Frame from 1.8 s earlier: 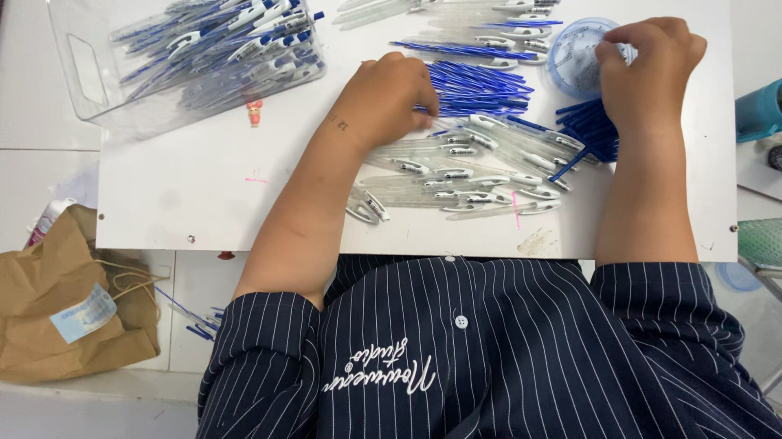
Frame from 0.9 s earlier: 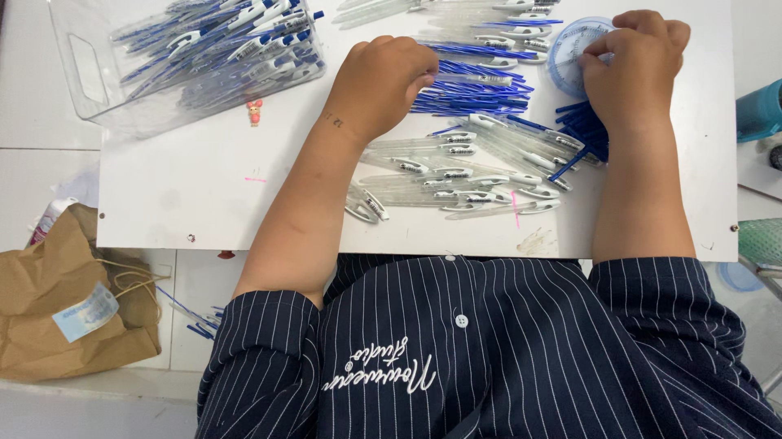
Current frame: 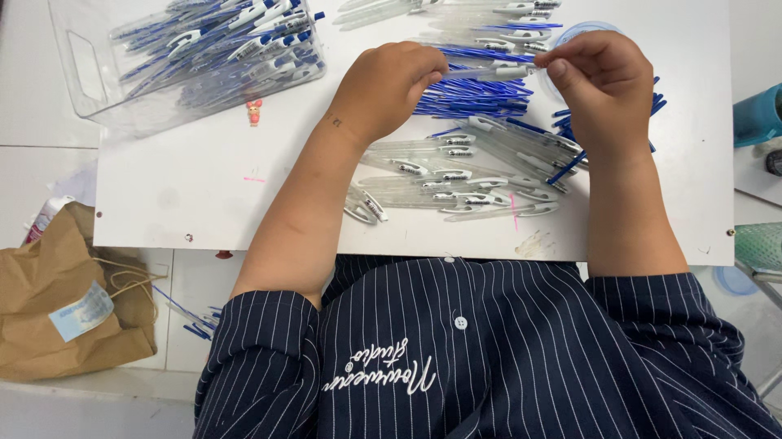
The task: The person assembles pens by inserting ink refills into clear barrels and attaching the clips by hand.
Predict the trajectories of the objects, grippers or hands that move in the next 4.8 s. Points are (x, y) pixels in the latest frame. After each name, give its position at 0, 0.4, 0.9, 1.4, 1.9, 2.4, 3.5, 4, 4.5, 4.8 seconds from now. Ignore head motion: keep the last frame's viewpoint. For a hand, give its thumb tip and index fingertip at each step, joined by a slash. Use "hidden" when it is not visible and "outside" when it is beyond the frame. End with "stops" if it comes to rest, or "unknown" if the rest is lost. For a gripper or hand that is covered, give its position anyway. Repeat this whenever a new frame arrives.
clear pen barrel with white clip: (485, 74) (486, 75) (492, 68) (474, 33) (468, 34) (463, 34) outside outside (456, 15) (456, 17)
thin blue ink refill: hidden hidden hidden hidden (555, 29) (561, 34) outside outside (461, 14) (462, 15)
left hand: (431, 74)/(441, 75) (434, 74)/(445, 74) (438, 70)/(448, 73) (425, 53)/(424, 51) (413, 50)/(414, 48) (407, 48)/(409, 44) (403, 24)/(405, 10) (408, 36)/(412, 24) (409, 44)/(413, 33) (407, 42)/(412, 33)
right hand: (552, 63)/(559, 54) (541, 68)/(547, 60) (540, 61)/(540, 48) (526, 86)/(525, 85) (600, 47)/(591, 44) (623, 39)/(610, 36) (648, 48)/(643, 48) (638, 76)/(640, 66) (647, 77)/(637, 79) (646, 70)/(649, 71)

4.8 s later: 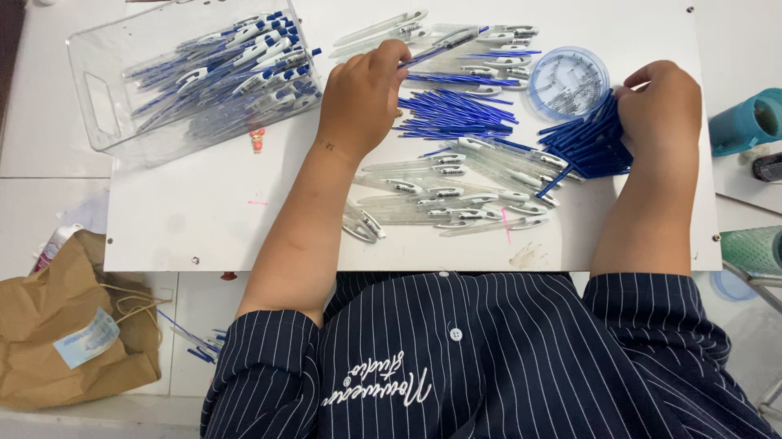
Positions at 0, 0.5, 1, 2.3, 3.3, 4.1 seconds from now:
clear pen barrel with white clip: (440, 48) (439, 45) (449, 50) (462, 75) (471, 83) (481, 93)
thin blue ink refill: (445, 46) (443, 44) (452, 50) (465, 75) hidden hidden
dark blue pen plunger: hidden hidden hidden (550, 67) (522, 81) (513, 97)
left hand: (396, 72)/(400, 63) (396, 71)/(400, 61) (398, 75)/(407, 68) (414, 86)/(421, 78) (423, 93)/(432, 84) (430, 99)/(440, 99)
right hand: (623, 88)/(626, 89) (634, 93)/(626, 96) (634, 94)/(638, 114) (578, 65)/(585, 60) (539, 76)/(541, 83) (520, 92)/(509, 114)

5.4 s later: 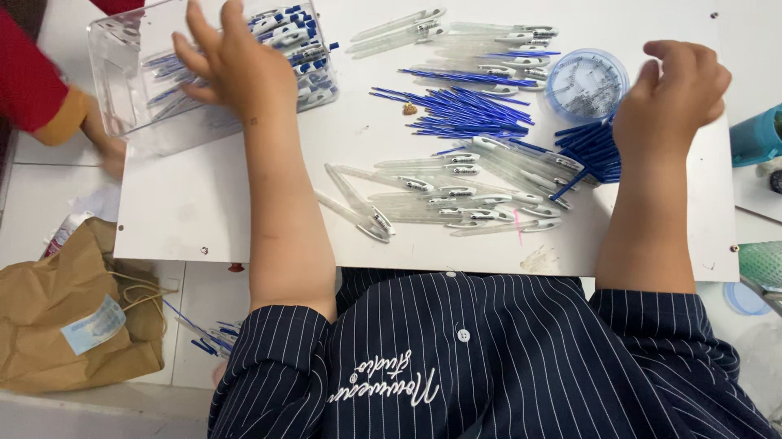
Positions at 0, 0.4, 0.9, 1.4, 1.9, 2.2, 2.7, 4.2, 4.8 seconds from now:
clear pen barrel with white clip: hidden hidden hidden (472, 101) (450, 62) (452, 67) (483, 115) (459, 75) (473, 85)
left hand: (248, 63)/(251, 14) (443, 102)/(445, 92) (479, 147)/(484, 144) (470, 104)/(474, 102) (436, 51)/(440, 45) (457, 74)/(458, 53) (488, 133)/(503, 94) (462, 84)/(467, 67) (470, 96)/(476, 84)
right hand: (655, 72)/(641, 51) (591, 78)/(586, 71) (598, 76)/(593, 72) (590, 81)/(592, 77) (611, 62)/(606, 66) (594, 61)/(587, 64) (524, 110)/(515, 114) (525, 99)/(525, 97) (633, 61)/(624, 60)

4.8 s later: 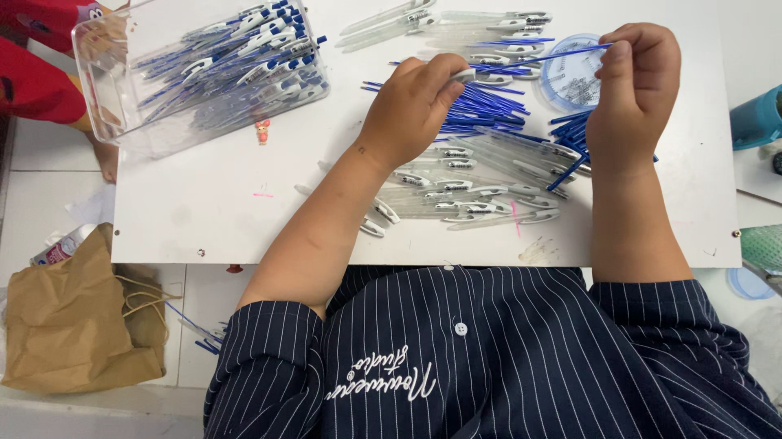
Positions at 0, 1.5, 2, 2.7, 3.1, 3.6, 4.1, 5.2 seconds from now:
clear pen barrel with white clip: (461, 77) (452, 73) (477, 83) (478, 96) (480, 108) (478, 114) (472, 98) (258, 18)
thin blue ink refill: (552, 56) (477, 69) hidden hidden hidden hidden hidden hidden
dark blue pen plunger: hidden (568, 115) (534, 85) (509, 95) (504, 109) (505, 103) (506, 97) hidden
left hand: (458, 88)/(463, 75) (442, 83)/(450, 69) (462, 97)/(471, 79) (467, 109)/(479, 91) (470, 119)/(487, 90) (469, 125)/(489, 83) (460, 112)/(480, 65) (254, 45)/(267, 15)
right hand: (621, 46)/(612, 44) (558, 117)/(550, 113) (539, 93)/(530, 91) (520, 100)/(521, 95) (508, 108)/(505, 109) (502, 114)/(493, 93) (520, 97)/(514, 101) (603, 58)/(594, 64)

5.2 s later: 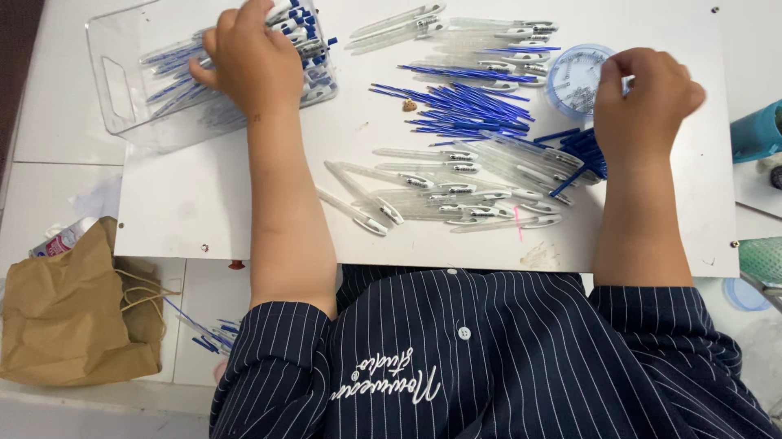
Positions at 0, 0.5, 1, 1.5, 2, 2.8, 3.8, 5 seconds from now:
clear pen barrel with white clip: (274, 15) (248, 35) stops
clear pen barrel with white clip: (428, 154) (428, 154) (449, 148) (465, 119) (483, 103) (486, 112) (477, 75) (477, 82)
thin blue ink refill: hidden hidden hidden hidden hidden hidden (513, 81) (575, 68)
left hand: (267, 41)/(281, 11) (407, 65)/(419, 56) (435, 148)/(437, 147) (448, 123)/(447, 128) (460, 114)/(460, 114) (464, 122)/(466, 115) (460, 91)/(462, 82) (455, 94)/(463, 83)
right hand: (613, 66)/(605, 72) (583, 75)/(576, 82) (594, 75)/(588, 75) (575, 82)/(569, 74) (521, 104)/(519, 103) (520, 105)/(514, 98) (514, 101)/(509, 88) (661, 52)/(643, 56)

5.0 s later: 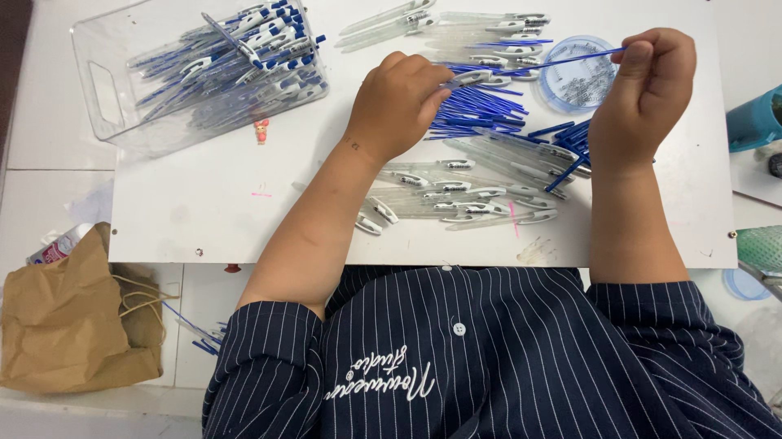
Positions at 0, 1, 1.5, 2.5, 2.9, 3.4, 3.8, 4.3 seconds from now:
clear pen barrel with white clip: (466, 78) (460, 79) (469, 85) (481, 102) (483, 106) (481, 95) (481, 97) (470, 73)
thin blue ink refill: (562, 61) (466, 77) (473, 85) hidden hidden hidden hidden hidden
dark blue pen plunger: hidden (541, 132) (538, 96) (522, 104) (524, 108) (513, 95) (513, 95) (510, 73)
left hand: (444, 91)/(452, 80) (442, 95)/(446, 83) (447, 99)/(450, 87) (459, 105)/(464, 97) (463, 111)/(469, 99) (458, 105)/(462, 96) (459, 108)/(464, 94) (437, 84)/(454, 59)
right hand: (646, 43)/(629, 47) (559, 128)/(538, 124) (549, 105)/(541, 97) (511, 106)/(516, 102) (503, 110)/(512, 87) (518, 100)/(517, 94) (515, 101)/(515, 96) (526, 87)/(524, 70)

